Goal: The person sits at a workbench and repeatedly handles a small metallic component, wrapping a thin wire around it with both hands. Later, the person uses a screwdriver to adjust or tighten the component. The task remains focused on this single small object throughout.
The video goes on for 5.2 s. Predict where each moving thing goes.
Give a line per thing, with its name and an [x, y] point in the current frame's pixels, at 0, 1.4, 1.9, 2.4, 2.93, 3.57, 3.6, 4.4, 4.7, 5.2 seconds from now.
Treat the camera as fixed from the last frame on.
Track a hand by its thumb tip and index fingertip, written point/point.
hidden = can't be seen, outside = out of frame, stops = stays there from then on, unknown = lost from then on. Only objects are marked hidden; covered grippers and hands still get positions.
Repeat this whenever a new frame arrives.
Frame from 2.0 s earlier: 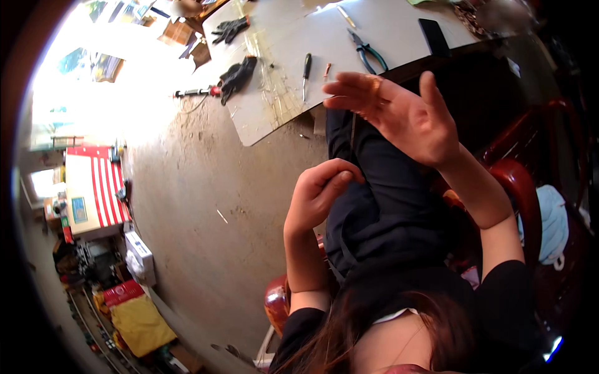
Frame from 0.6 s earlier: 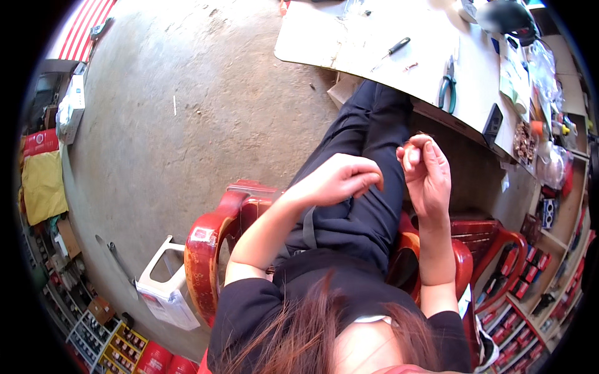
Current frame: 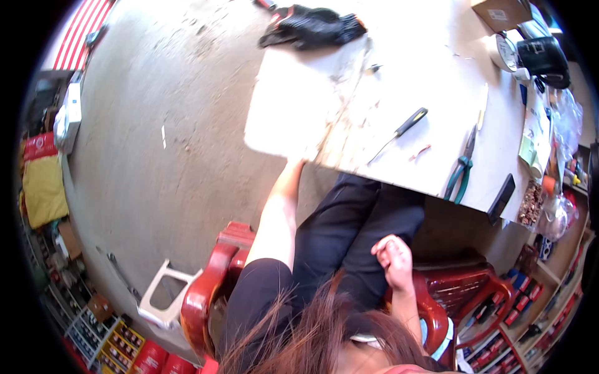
small metal motor rotor: hidden [358, 287] [380, 363] outside outside [369, 365] [369, 364] [373, 369] [371, 369] [376, 362]
thin copper wire: hidden [393, 280] [407, 355] [404, 369] [412, 371] [409, 362] [410, 362] [403, 364] [393, 363] [398, 363]
left hand: [305, 147]/[302, 138] [348, 291]/[360, 278] [370, 370]/[387, 354] outside outside [357, 367]/[365, 357] [356, 366]/[365, 357] [363, 371]/[372, 367] [362, 371]/[369, 368] [367, 359]/[372, 365]
right hand: [390, 239]/[378, 248] [394, 288]/[373, 284] [376, 365]/[392, 354] outside/[387, 368] outside/[394, 369] [378, 366]/[391, 357] [378, 366]/[390, 357] [382, 371]/[388, 363] [381, 373]/[378, 363] [380, 359]/[370, 354]

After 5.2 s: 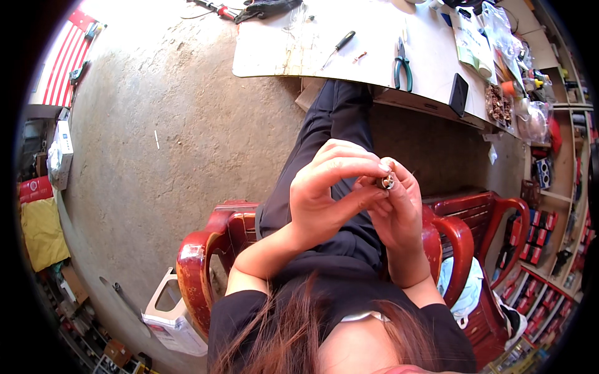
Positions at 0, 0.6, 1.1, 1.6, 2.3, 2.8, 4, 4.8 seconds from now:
small metal motor rotor: [387, 182] [383, 184] [384, 186] [385, 186] [376, 175] [368, 168] [377, 178] [374, 178]
thin copper wire: [411, 174] [422, 164] [424, 168] [425, 166] [425, 166] [427, 166] [416, 155] [415, 159]
left hand: [377, 192]/[378, 171] [374, 191]/[372, 175] [375, 190]/[375, 180] [377, 191]/[376, 179] [371, 185]/[375, 161] [366, 172]/[367, 157] [362, 169]/[378, 179] [370, 188]/[366, 167]
right hand: [388, 174]/[374, 176] [390, 182]/[395, 171] [388, 184]/[396, 178] [393, 181]/[397, 180] [398, 181]/[398, 175] [400, 181]/[402, 174] [386, 180]/[387, 166] [382, 183]/[386, 168]

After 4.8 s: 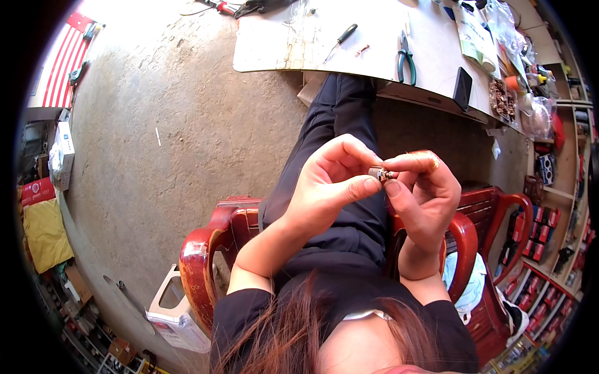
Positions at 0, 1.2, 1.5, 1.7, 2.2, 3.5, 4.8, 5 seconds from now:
small metal motor rotor: [379, 174] [381, 169] [380, 169] [380, 170] [378, 164] [391, 165] stops
thin copper wire: [421, 155] [408, 147] [409, 148] [409, 146] [433, 147] [385, 145] stops
left hand: [375, 184]/[371, 163] [376, 181]/[374, 159] [374, 180]/[374, 160] [375, 181]/[373, 159] [368, 170]/[379, 165] [374, 175]/[376, 157] [370, 172]/[376, 161] [366, 170]/[376, 160]
right hand: [387, 180]/[391, 164] [392, 172]/[394, 170] [392, 173]/[394, 170] [390, 172]/[393, 169] [397, 172]/[400, 159] [403, 165]/[382, 165] stops

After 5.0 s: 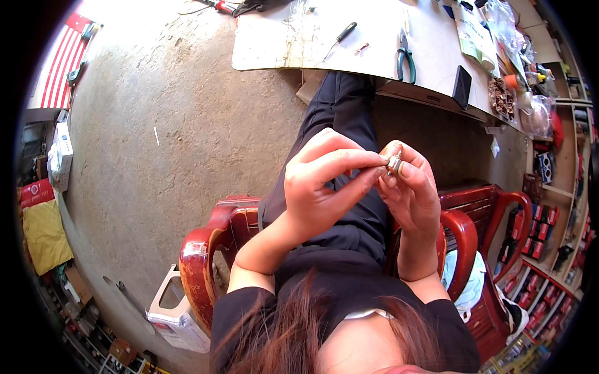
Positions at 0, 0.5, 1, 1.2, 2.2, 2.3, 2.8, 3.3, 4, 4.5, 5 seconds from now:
small metal motor rotor: [393, 165] [394, 168] [389, 172] [385, 163] [266, 119] [266, 122] [298, 142] [316, 172] [315, 161] [322, 158] [320, 155]
bent-tip screwdriver with black and yellow handle: [339, 40] [339, 40] [339, 40] [339, 40] [339, 40] [333, 31] [448, 109] [455, 147] [447, 132] [456, 155] [444, 186]
thin copper wire: [389, 147] [396, 149] [412, 148] [409, 136] hidden hidden [386, 105] [382, 132] [379, 124] [382, 134] [353, 185]
left hand: [367, 169]/[377, 158] [364, 170]/[377, 161] [379, 181]/[378, 150] [378, 173]/[382, 145] [271, 134]/[257, 109] [272, 136]/[256, 112] [301, 158]/[283, 132] [314, 187]/[305, 154] [318, 175]/[302, 148] [326, 174]/[306, 152] [321, 173]/[306, 152]
right hand: [403, 165]/[387, 166] [398, 171]/[393, 164] [391, 179]/[392, 163] [392, 170]/[390, 149] [330, 44]/[334, 49] [331, 36]/[333, 41] [429, 123]/[412, 112] [436, 166]/[417, 145] [424, 145]/[412, 130] [430, 170]/[417, 150] [391, 193]/[398, 169]

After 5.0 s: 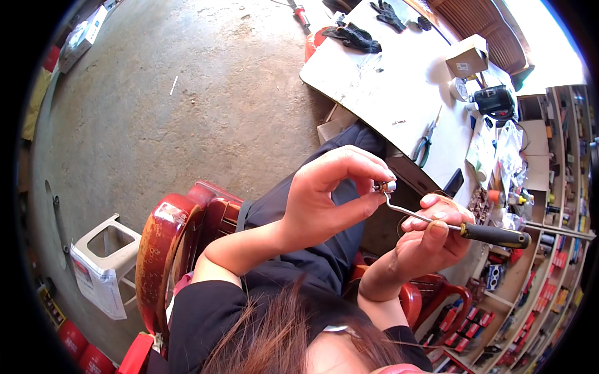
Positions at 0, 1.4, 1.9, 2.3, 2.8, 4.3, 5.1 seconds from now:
thin copper wire: [412, 213] [434, 192] [443, 196] [440, 193] [422, 207] [410, 216] [410, 217]
right hand: [445, 221]/[436, 215] [456, 220]/[441, 211] [458, 226]/[448, 215] [456, 219]/[444, 213] [455, 218]/[448, 210] [445, 224]/[444, 218] [446, 225]/[441, 217]

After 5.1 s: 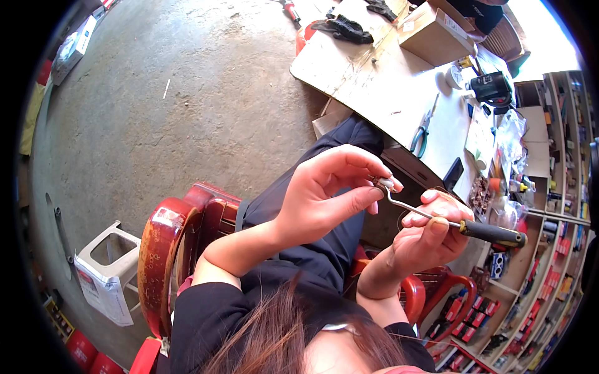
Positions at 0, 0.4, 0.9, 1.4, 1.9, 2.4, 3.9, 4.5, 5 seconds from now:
small metal motor rotor: [384, 183] [378, 175] [383, 180] [388, 186] [388, 206] [393, 209] [391, 187] stops
bent-tip screwdriver with black and yellow handle: [461, 226] [465, 228] [462, 224] [469, 228] [428, 224] [440, 212] [418, 240] stops
thin copper wire: [406, 212] [412, 212] [407, 211] [448, 195] [452, 218] [457, 199] [444, 235] [442, 234] [447, 232]
left hand: [376, 196]/[385, 171] [370, 178]/[376, 167] [372, 179]/[378, 176] [381, 188]/[385, 184] [383, 217]/[391, 196] [380, 221]/[393, 198] [383, 200]/[391, 174] stops
right hand: [444, 220]/[439, 211] [452, 222]/[446, 212] [447, 218]/[444, 210] [459, 225]/[451, 213] [410, 197]/[423, 198] [433, 190]/[438, 191] [428, 262]/[398, 241] [425, 262]/[396, 242] [419, 255]/[400, 242]

